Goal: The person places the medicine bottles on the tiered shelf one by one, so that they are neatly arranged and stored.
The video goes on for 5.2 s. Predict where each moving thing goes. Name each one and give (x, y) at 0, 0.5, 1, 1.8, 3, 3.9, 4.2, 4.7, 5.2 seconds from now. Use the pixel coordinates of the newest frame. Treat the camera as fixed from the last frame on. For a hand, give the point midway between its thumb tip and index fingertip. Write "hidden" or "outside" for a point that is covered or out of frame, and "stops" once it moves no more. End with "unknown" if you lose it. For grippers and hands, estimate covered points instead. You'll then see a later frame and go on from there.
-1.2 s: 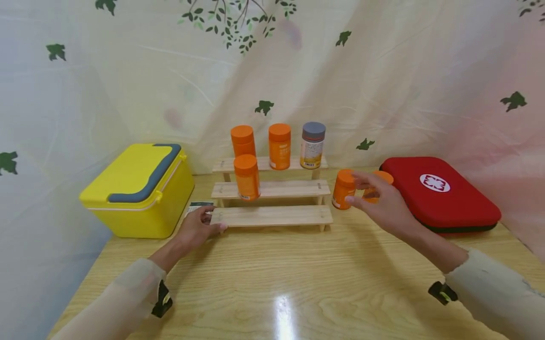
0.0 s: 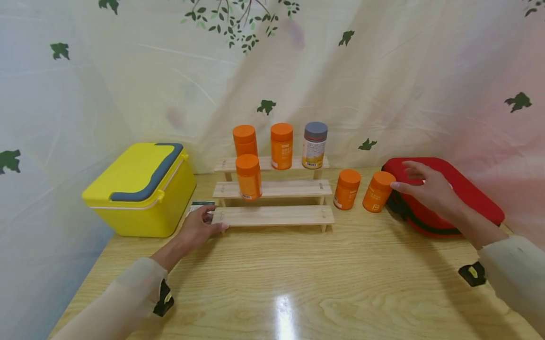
orange medicine bottle: (379, 192) (379, 192) (378, 191) (383, 197) (335, 184) (289, 173) stops
right hand: (397, 173) (389, 175) (379, 178) (387, 183) (336, 172) (287, 161) stops

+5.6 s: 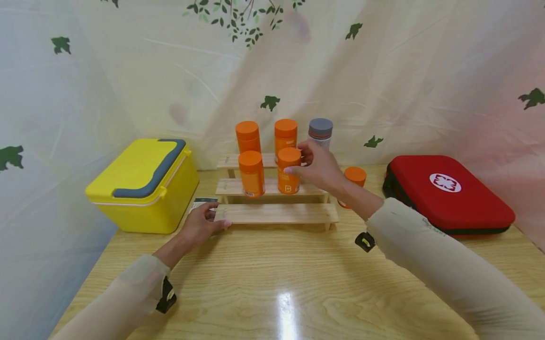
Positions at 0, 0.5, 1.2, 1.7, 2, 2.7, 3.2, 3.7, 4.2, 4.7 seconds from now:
orange medicine bottle: (352, 186) (352, 186) (352, 186) (352, 186) (352, 186) (349, 188) (352, 188) (358, 170) (334, 170) (321, 172)
right hand: (292, 158) (330, 166) (385, 178) (374, 173) (361, 175) (352, 177) (356, 175) (361, 157) (338, 156) (324, 159)

